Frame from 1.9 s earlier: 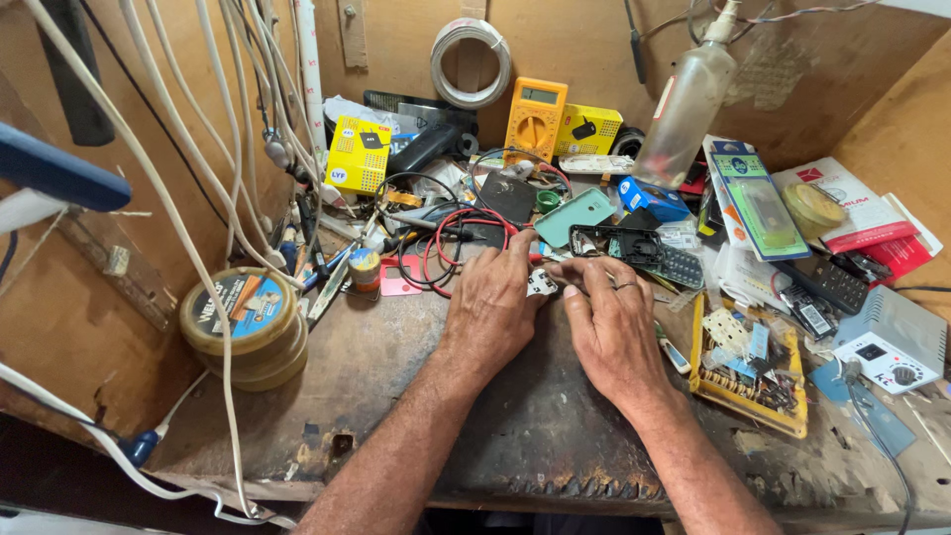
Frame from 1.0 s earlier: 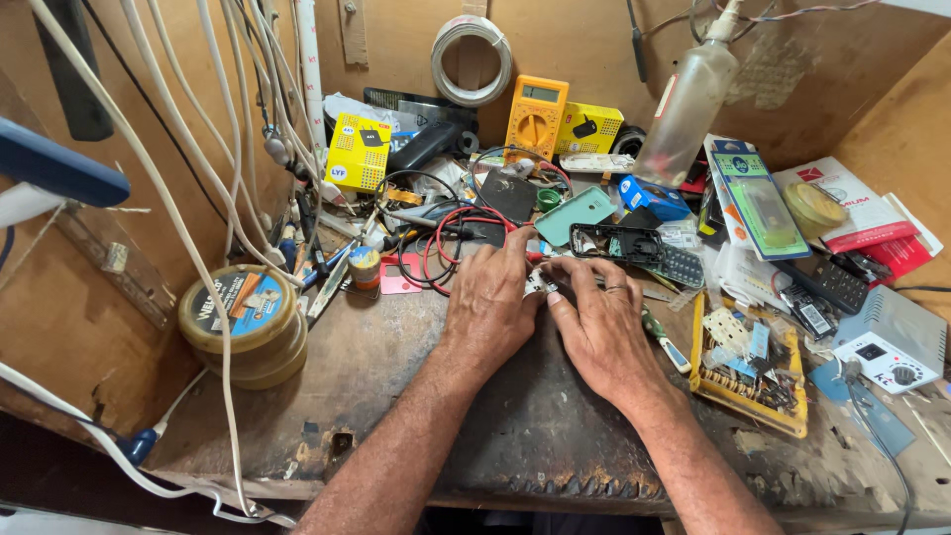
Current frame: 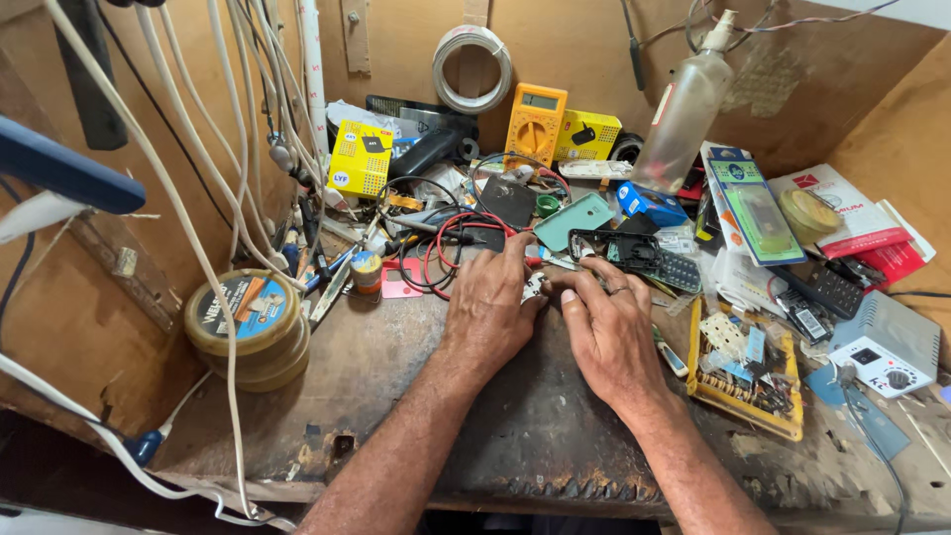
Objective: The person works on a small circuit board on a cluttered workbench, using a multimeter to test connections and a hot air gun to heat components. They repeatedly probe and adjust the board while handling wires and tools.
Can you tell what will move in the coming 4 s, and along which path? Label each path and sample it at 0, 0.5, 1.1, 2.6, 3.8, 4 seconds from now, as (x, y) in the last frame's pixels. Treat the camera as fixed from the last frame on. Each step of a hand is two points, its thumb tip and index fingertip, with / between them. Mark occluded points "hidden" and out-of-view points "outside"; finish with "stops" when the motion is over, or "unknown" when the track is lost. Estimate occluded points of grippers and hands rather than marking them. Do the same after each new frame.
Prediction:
right hand: (571, 294)/(558, 277) (586, 287)/(573, 279) (578, 290)/(570, 285) (570, 293)/(560, 282) (544, 281)/(553, 289) (544, 281)/(555, 291)

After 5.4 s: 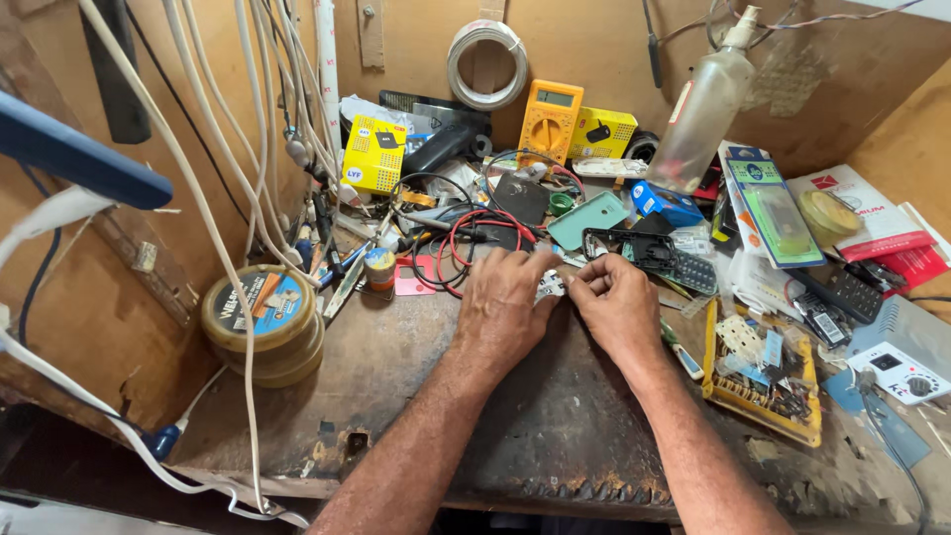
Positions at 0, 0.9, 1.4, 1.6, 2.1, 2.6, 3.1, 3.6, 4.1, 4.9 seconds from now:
left hand: (550, 301)/(553, 262) (553, 299)/(548, 244) stops
right hand: (568, 277)/(583, 281) (566, 271)/(585, 281) (569, 275)/(586, 283) (577, 273)/(578, 254) (564, 283)/(561, 264) stops

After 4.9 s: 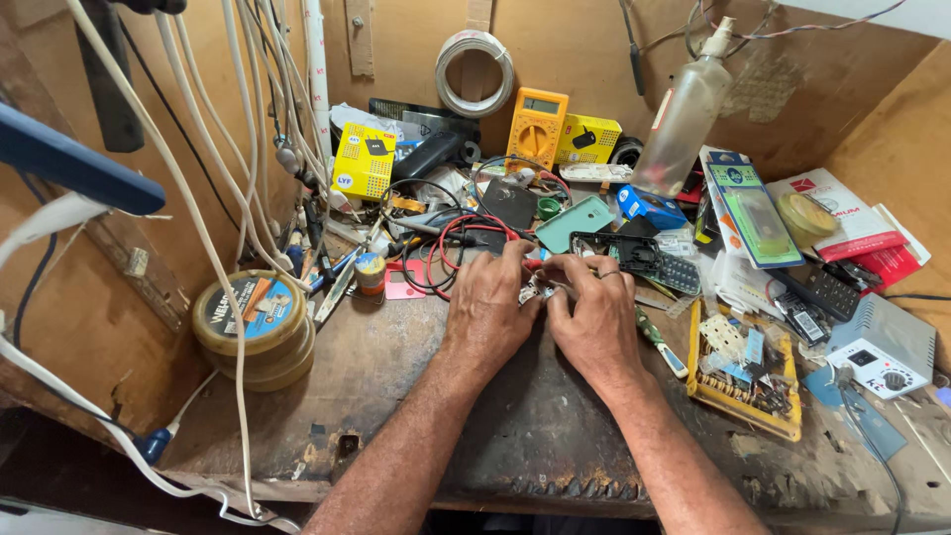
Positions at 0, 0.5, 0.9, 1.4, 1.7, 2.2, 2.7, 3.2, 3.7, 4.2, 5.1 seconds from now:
left hand: (539, 299)/(526, 245) (538, 300)/(518, 242) (533, 303)/(518, 242) (534, 300)/(518, 244) (534, 301)/(515, 252) (533, 302)/(509, 251) (528, 303)/(508, 243) (521, 303)/(501, 244) (527, 301)/(500, 242) (519, 303)/(500, 244) (529, 303)/(501, 246)
right hand: (561, 290)/(549, 264) (561, 289)/(552, 260) (559, 290)/(549, 264) (558, 291)/(549, 264) (558, 291)/(548, 263) (556, 293)/(551, 261) (546, 301)/(532, 278) (540, 308)/(517, 283) (538, 306)/(517, 283) (538, 308)/(515, 284) (545, 306)/(522, 278)

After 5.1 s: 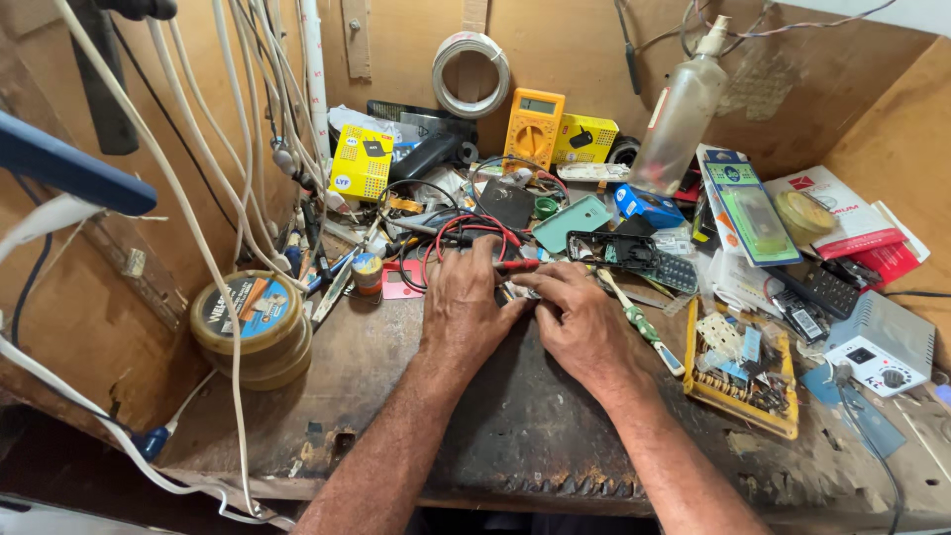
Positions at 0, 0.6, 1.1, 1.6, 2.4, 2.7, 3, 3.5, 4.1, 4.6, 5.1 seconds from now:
small phone circuit board: (517, 291) (522, 290) (528, 288) (528, 286) (525, 263) (524, 254) (530, 298) (532, 302) stops
left hand: (524, 301)/(495, 245) (527, 301)/(497, 242) (531, 306)/(518, 241) (531, 307)/(517, 246) (513, 286)/(520, 279) (519, 264)/(518, 251) (527, 295)/(524, 279) (517, 317)/(521, 270) (525, 319)/(520, 261) stops
right hand: (539, 304)/(516, 277) (555, 290)/(534, 272) (564, 289)/(547, 281) (581, 286)/(563, 274) (594, 284)/(580, 274) (602, 281)/(585, 266) (606, 278)/(589, 263) (573, 290)/(556, 266) (591, 286)/(575, 274) (582, 287)/(568, 276) (583, 283)/(569, 272)

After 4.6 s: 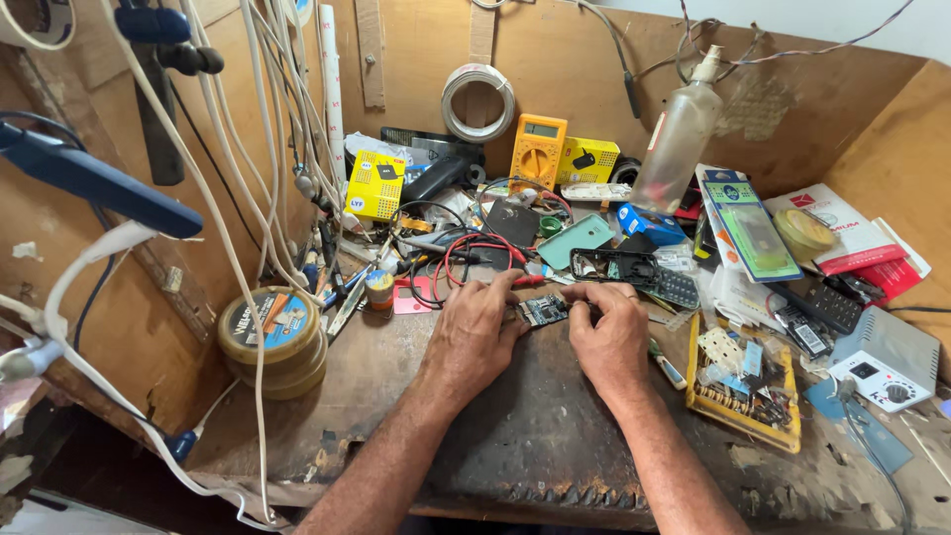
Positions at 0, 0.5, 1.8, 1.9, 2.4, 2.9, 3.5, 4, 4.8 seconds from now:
black hot air gun with red hose: hidden hidden outside outside outside outside outside outside (612, 267)
thin metal tweezers with yellow grip: (563, 281) (562, 281) (451, 324) (327, 369) hidden hidden hidden hidden hidden
right hand: (582, 302)/(569, 292) (583, 298)/(569, 288) (504, 335)/(485, 326) (392, 387)/(360, 386) outside (498, 382)/(489, 365) (502, 424)/(482, 401) outside (584, 291)/(612, 217)

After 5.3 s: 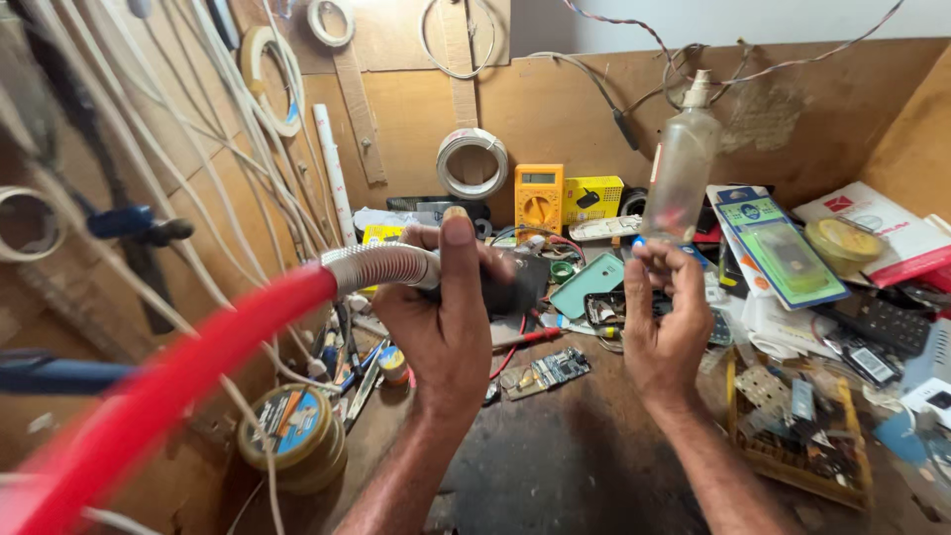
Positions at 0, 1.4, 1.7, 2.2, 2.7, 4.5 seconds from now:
black hot air gun with red hose: (487, 279) (567, 303) (570, 308) (555, 296) (576, 290) (570, 337)
left hand: (463, 229)/(484, 267) (577, 230)/(579, 280) (585, 228)/(586, 280) (584, 223)/(590, 271) (597, 220)/(599, 272) (587, 228)/(573, 246)
right hand: (629, 265)/(642, 247) (636, 264)/(644, 262) (642, 262)/(650, 262) (644, 261)/(651, 262) (651, 260)/(655, 263) (650, 274)/(651, 279)

